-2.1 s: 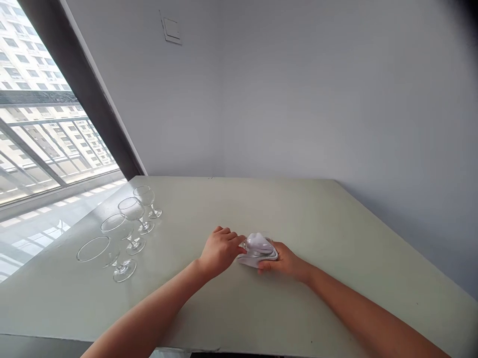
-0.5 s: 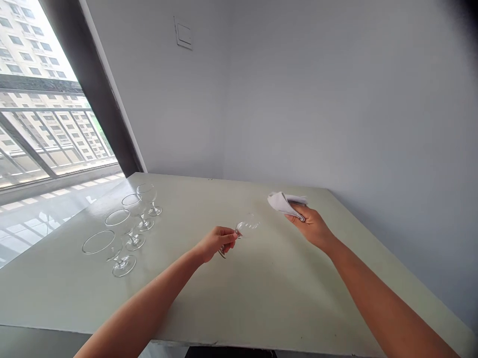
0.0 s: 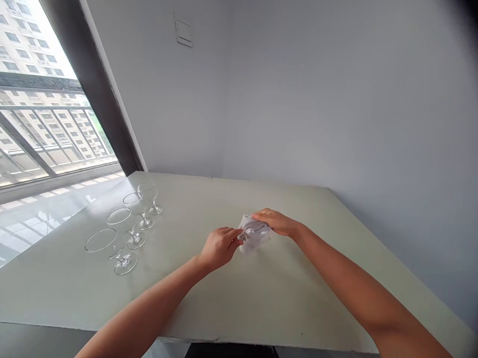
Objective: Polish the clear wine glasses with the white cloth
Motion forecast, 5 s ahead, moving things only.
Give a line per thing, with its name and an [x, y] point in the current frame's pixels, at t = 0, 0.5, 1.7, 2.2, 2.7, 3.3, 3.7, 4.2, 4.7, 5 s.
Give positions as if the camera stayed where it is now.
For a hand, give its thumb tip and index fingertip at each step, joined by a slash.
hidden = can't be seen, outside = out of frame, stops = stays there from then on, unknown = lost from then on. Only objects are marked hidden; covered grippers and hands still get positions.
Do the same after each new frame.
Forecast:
white cloth: [254, 231] [240, 211] [216, 287] [216, 287] [216, 287] [216, 287] [216, 287] [212, 304] [224, 246] [245, 216]
clear wine glass: [246, 235] [225, 211] [208, 204] [268, 199] [332, 193] stops
clear wine glass: [151, 196] [151, 196] [151, 196] [151, 196] [151, 196] [151, 196] [151, 196] [148, 198] [192, 198] [222, 207]
left hand: [239, 239]/[243, 235] [224, 217]/[228, 209] [211, 208]/[218, 214] [231, 224]/[230, 215] [230, 228]/[232, 227] [229, 229]/[232, 227] [181, 208]/[167, 206] [163, 202]/[148, 202] [200, 198]/[201, 198] [232, 212]/[235, 216]
right hand: [251, 215]/[254, 229] [231, 228]/[230, 209] [234, 232]/[230, 228] [253, 212]/[253, 215] [319, 202]/[320, 205] [319, 210]/[321, 208] [258, 239]/[255, 240] [212, 314]/[201, 272] [233, 242]/[227, 237] [252, 216]/[249, 211]

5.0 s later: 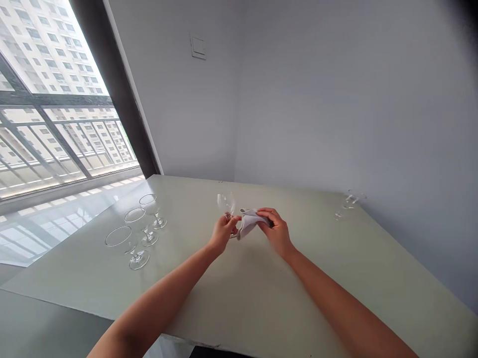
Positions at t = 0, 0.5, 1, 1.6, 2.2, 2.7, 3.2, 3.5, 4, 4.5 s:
white cloth: [252, 221] [237, 243] [270, 233] [251, 237] [248, 246] [262, 242] [262, 245] [250, 244] stops
clear wine glass: [228, 211] [212, 206] [221, 206] [238, 217] [244, 223] [249, 228] [248, 234] [247, 222] [247, 223] [242, 241]
left hand: [238, 216]/[241, 220] [232, 216]/[222, 224] [229, 214]/[228, 221] [229, 223]/[234, 216] [235, 226]/[241, 219] [245, 234]/[245, 236] [245, 234]/[246, 249] [242, 229]/[245, 221] [241, 228]/[243, 221] [240, 241]/[229, 252]
right hand: [258, 221]/[256, 216] [249, 229]/[245, 231] [272, 207]/[271, 213] [253, 229]/[245, 218] [251, 229]/[249, 230] [263, 237]/[262, 237] [265, 243]/[259, 241] [256, 224]/[254, 225] [256, 224]/[254, 225] [263, 255]/[249, 251]

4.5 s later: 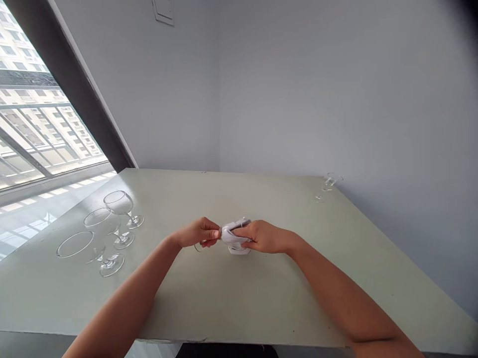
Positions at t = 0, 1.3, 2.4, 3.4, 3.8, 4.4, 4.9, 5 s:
white cloth: [236, 235] [241, 212] [228, 232] [219, 221] [223, 234] [219, 261] [214, 275] [214, 275]
clear wine glass: [223, 234] [231, 216] [221, 207] [200, 210] [202, 208] [201, 208] [235, 210] [261, 195]
left hand: [221, 235]/[211, 246] [229, 224]/[231, 212] [223, 214]/[227, 207] [213, 208]/[212, 208] [213, 208]/[212, 203] [216, 214]/[202, 200] [234, 229]/[224, 204] [232, 229]/[226, 205]
right hand: [246, 245]/[232, 243] [253, 196]/[245, 201] [235, 215]/[229, 214] [226, 236]/[212, 230] [227, 228]/[224, 225] [224, 232]/[220, 233] [236, 219]/[235, 221] [253, 207]/[251, 209]

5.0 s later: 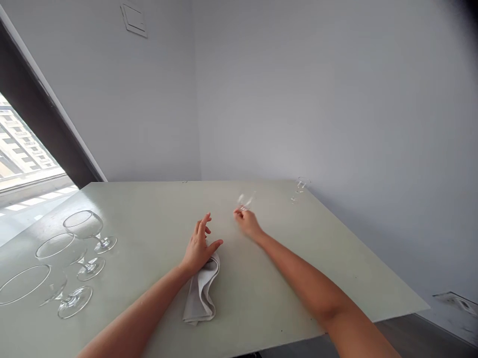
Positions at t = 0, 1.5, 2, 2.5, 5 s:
white cloth: [202, 291] [207, 277] [214, 272] [223, 257] [241, 219]
clear wine glass: [244, 204] [286, 190] stops
clear wine glass: [89, 230] [89, 230] [88, 234] [145, 213] [215, 218]
left hand: [218, 240]/[210, 216] [155, 223]/[146, 221] [122, 230]/[93, 235] [167, 215]/[171, 216] [210, 229]/[209, 217]
right hand: [237, 215]/[235, 217] [213, 260]/[208, 244] [217, 252]/[214, 242] [227, 226]/[228, 231] [244, 217]/[241, 217]

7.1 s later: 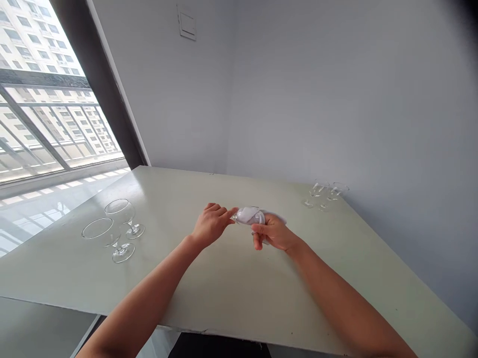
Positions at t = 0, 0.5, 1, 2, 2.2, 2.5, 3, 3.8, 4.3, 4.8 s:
white cloth: [254, 218] [260, 226] [261, 224] [266, 203] [264, 202] [258, 198] [266, 215] [259, 204] [249, 230] [257, 215]
clear wine glass: [239, 216] [244, 213] [242, 213] [245, 210] [245, 204] [243, 208] [257, 216] [259, 205] [248, 204] [241, 207]
left hand: [232, 220]/[237, 214] [240, 221]/[240, 211] [236, 223]/[237, 215] [242, 214]/[236, 224] [242, 207]/[238, 217] [241, 212]/[236, 221] [251, 222]/[251, 215] [251, 220]/[256, 206] [255, 209]/[255, 203] [250, 208]/[245, 205]
right hand: [253, 226]/[250, 230] [257, 211]/[250, 215] [258, 213]/[250, 217] [268, 216]/[262, 218] unknown

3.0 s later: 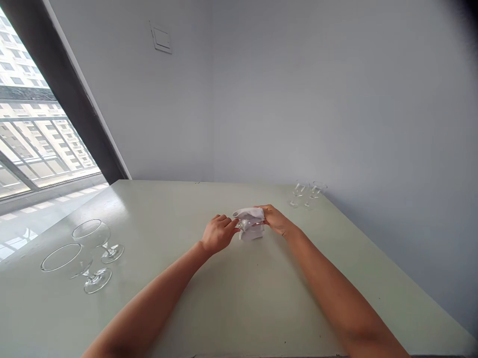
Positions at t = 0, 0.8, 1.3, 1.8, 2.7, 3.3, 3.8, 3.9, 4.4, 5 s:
white cloth: [251, 222] [243, 211] [235, 239] [243, 222] [233, 226] [232, 236] [227, 257] [225, 256] [230, 259] [241, 258]
clear wine glass: [243, 223] [244, 211] [233, 212] [226, 215] [214, 208] [206, 205] [217, 208] [217, 209] [231, 215] [274, 198]
left hand: [238, 230]/[238, 223] [238, 227]/[241, 213] [239, 217]/[240, 210] [236, 215]/[231, 213] [225, 210]/[219, 208] [221, 205]/[216, 202] [229, 216]/[220, 204] [229, 216]/[219, 204] [238, 222]/[229, 209] [243, 238]/[244, 227]
right hand: [252, 211]/[248, 216] [239, 221]/[232, 222] [240, 220]/[236, 228] [236, 228]/[236, 231] [230, 234]/[221, 233] [232, 229]/[233, 225] [231, 235]/[230, 237] [230, 237]/[230, 239] [240, 226]/[232, 219] [268, 202]/[267, 202]

